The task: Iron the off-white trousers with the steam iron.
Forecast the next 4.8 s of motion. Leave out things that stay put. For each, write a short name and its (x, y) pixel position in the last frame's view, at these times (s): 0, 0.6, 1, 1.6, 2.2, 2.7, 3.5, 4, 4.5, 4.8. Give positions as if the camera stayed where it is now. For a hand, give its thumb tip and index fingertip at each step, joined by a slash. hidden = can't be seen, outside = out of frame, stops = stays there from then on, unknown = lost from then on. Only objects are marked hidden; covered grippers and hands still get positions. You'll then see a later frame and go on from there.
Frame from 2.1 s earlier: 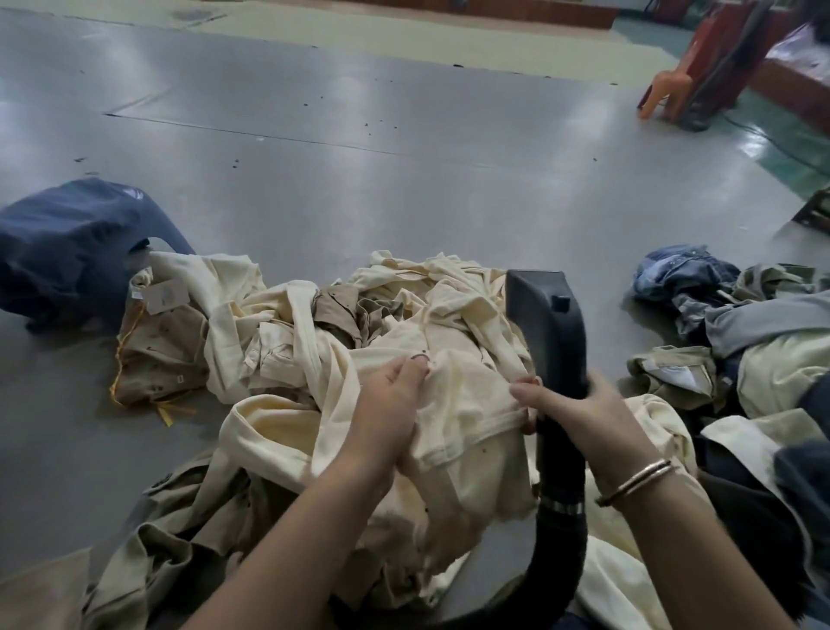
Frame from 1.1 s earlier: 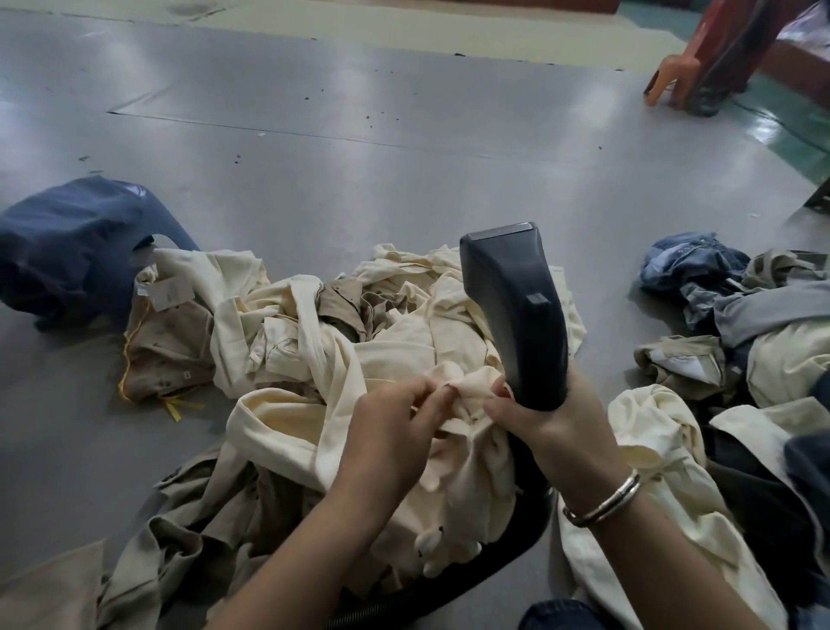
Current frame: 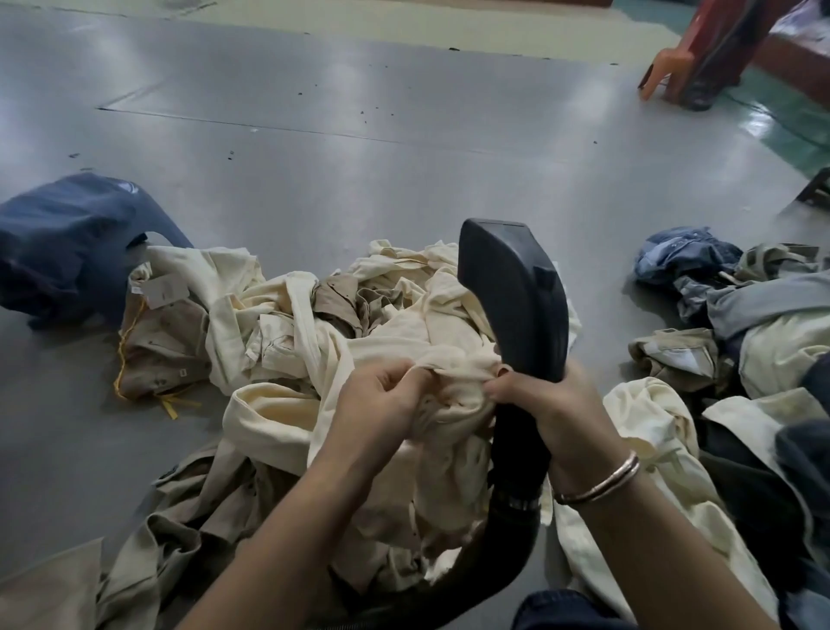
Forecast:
black handheld steam iron with hose: (528, 344) (507, 342) (555, 378) (540, 385) (540, 370) (501, 397) (505, 374) (505, 370) (551, 394) (518, 395)
off-white trousers: (428, 442) (427, 412) (427, 413) (417, 409) (423, 417) (418, 444) (421, 428) (426, 432) (419, 424) (410, 427)
left hand: (427, 368)/(434, 398) (380, 336)/(420, 327) (360, 328)/(390, 308) (364, 322)/(389, 305) (377, 325)/(408, 310) (389, 335)/(423, 318) (378, 332)/(408, 313) (410, 356)/(438, 344) (378, 318)/(416, 320) (374, 316)/(419, 318)
right hand: (481, 392)/(483, 377) (458, 355)/(469, 365) (583, 376)/(524, 423) (524, 389)/(524, 438) (520, 353)/(505, 406) (478, 387)/(477, 425) (483, 364)/(477, 411) (492, 372)/(483, 419) (533, 429)/(528, 448) (485, 411)/(500, 439)

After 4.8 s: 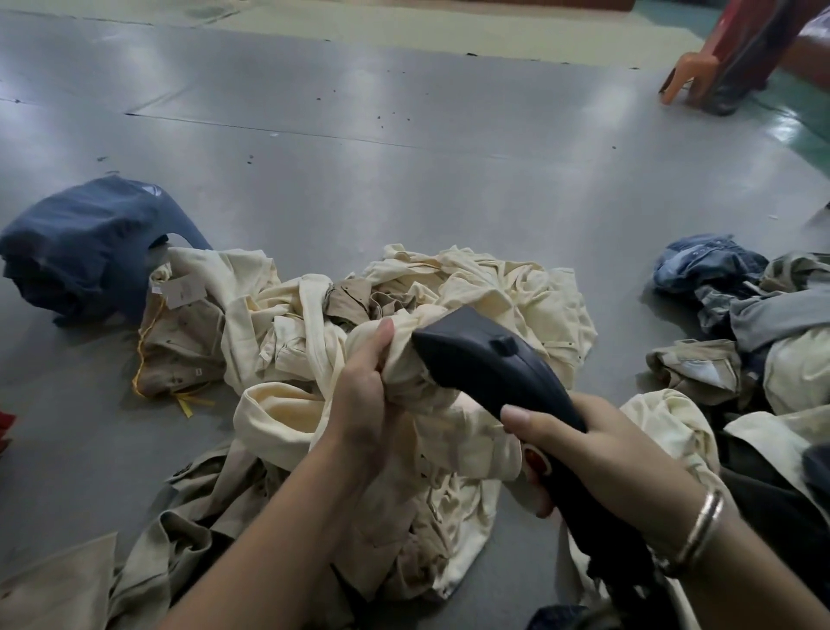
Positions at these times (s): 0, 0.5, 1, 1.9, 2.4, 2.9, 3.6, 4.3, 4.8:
black handheld steam iron with hose: (534, 408) (564, 415) (550, 396) (557, 367) (537, 357) (549, 447) (554, 465) (582, 426) (537, 423)
off-white trousers: (421, 435) (423, 439) (437, 437) (459, 448) (457, 434) (428, 437) (431, 470) (431, 444) (428, 460)
left hand: (388, 322)/(433, 325) (437, 396)/(432, 390) (476, 433)/(451, 439) (455, 405)/(479, 393) (487, 424)/(500, 396) (441, 406)/(445, 380) (438, 435)/(464, 408) (437, 406)/(444, 363) (409, 420)/(436, 400)
right hand: (500, 424)/(515, 453) (533, 436)/(555, 473) (489, 403)/(526, 434) (510, 415)/(507, 393) (497, 392)/(507, 382) (540, 512)/(513, 450) (579, 551)/(533, 493) (571, 448)/(534, 476) (504, 401)/(487, 450)

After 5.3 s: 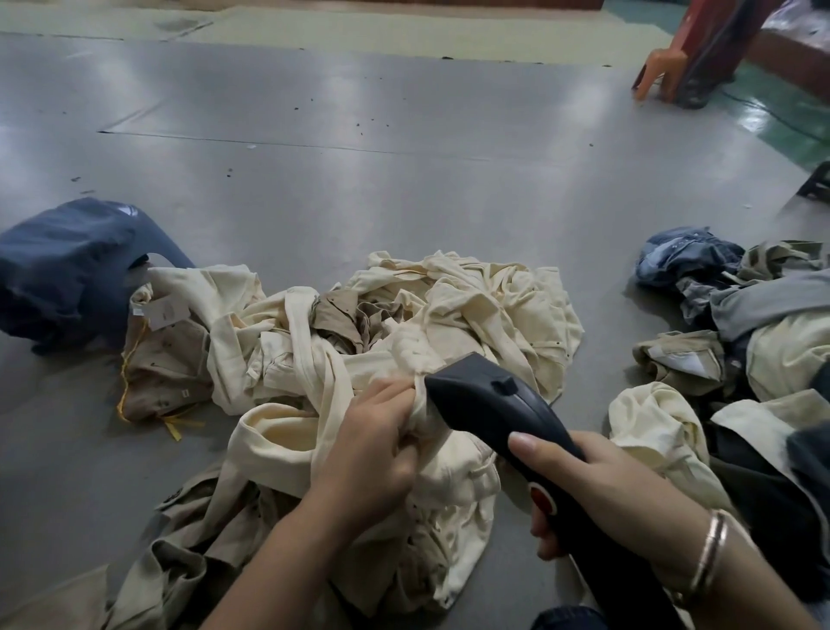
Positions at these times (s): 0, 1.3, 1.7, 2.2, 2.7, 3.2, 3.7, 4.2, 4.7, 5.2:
black handheld steam iron with hose: (534, 448) (535, 425) (526, 427) (542, 414) (525, 416) (517, 366) (570, 345) (593, 349) (505, 389) (544, 345)
off-white trousers: (421, 481) (428, 476) (424, 479) (388, 465) (371, 466) (415, 423) (428, 438) (420, 448) (405, 436) (420, 420)
left hand: (407, 443)/(427, 419) (406, 489)/(450, 440) (401, 459)/(440, 423) (364, 388)/(327, 373) (327, 449)/(332, 457) (399, 289)/(449, 284) (424, 407)/(409, 383) (432, 448)/(430, 425) (439, 404)/(437, 354) (389, 371)/(420, 358)
right hand: (499, 449)/(505, 489) (498, 403)/(488, 445) (492, 419)/(490, 461) (504, 389)/(514, 438) (488, 400)/(500, 431) (481, 403)/(480, 375) (531, 356)/(520, 359) (550, 355)/(555, 351) (467, 420)/(469, 402) (510, 365)/(505, 357)

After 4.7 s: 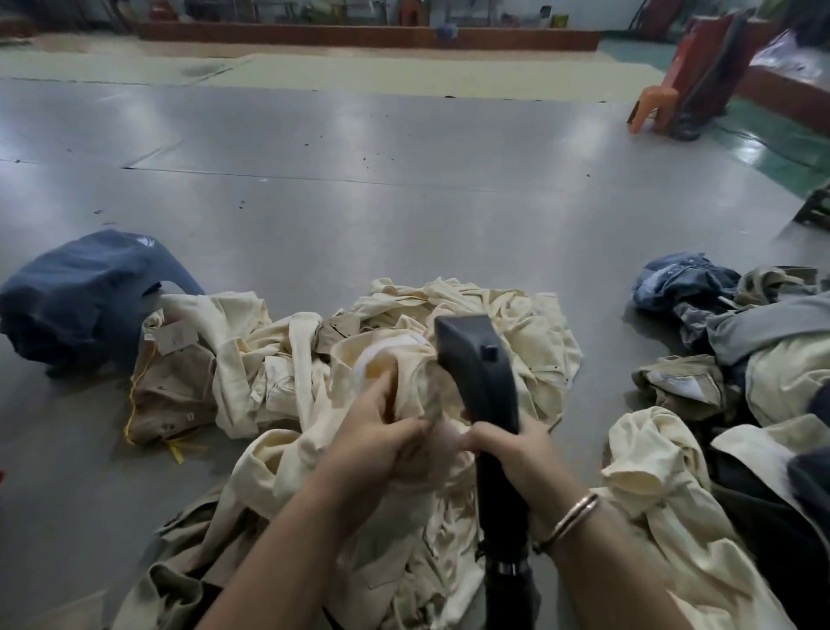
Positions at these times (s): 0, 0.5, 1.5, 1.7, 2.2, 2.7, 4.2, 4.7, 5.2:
black handheld steam iron with hose: (490, 409) (529, 367) (511, 399) (488, 453) (503, 383) (531, 365) hidden (537, 439) (506, 434)
off-white trousers: (396, 455) (411, 439) (414, 444) (398, 472) (400, 463) (407, 436) hidden (372, 466) (376, 467)
left hand: (429, 424)/(428, 376) (381, 392)/(412, 380) (342, 370)/(419, 370) (315, 359)/(398, 348) (392, 381)/(419, 375) (388, 403)/(398, 386) unknown
right hand: (454, 439)/(457, 422) (496, 387)/(493, 379) (464, 399)/(479, 418) (451, 495)/(464, 488) (453, 413)/(468, 401) (504, 368)/(482, 358) unknown

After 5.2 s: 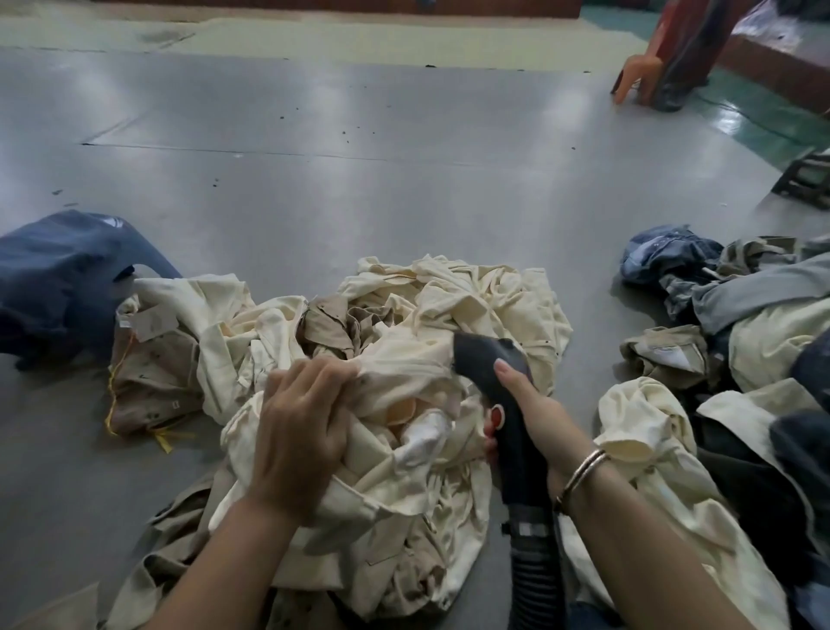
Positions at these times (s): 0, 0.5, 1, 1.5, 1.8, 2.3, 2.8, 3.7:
black handheld steam iron with hose: (508, 409) (496, 391) (581, 336) (570, 358) (557, 403) (533, 444) (523, 436) (512, 373)
off-white trousers: (376, 448) (350, 468) (425, 418) (428, 437) (378, 471) (372, 471) (379, 480) (400, 477)
left hand: (351, 378)/(356, 375) (451, 421)/(459, 407) (418, 398)/(413, 375) (426, 361)/(420, 389) (368, 332)/(370, 360) (335, 333)/(356, 350) (343, 329)/(358, 348) (403, 363)/(408, 341)
right hand: (483, 362)/(486, 413) (455, 400)/(463, 397) (540, 354)/(544, 354) (541, 365)/(525, 358) (522, 463)/(523, 444) (509, 493)/(514, 474) (495, 475)/(509, 469) (478, 406)/(479, 395)

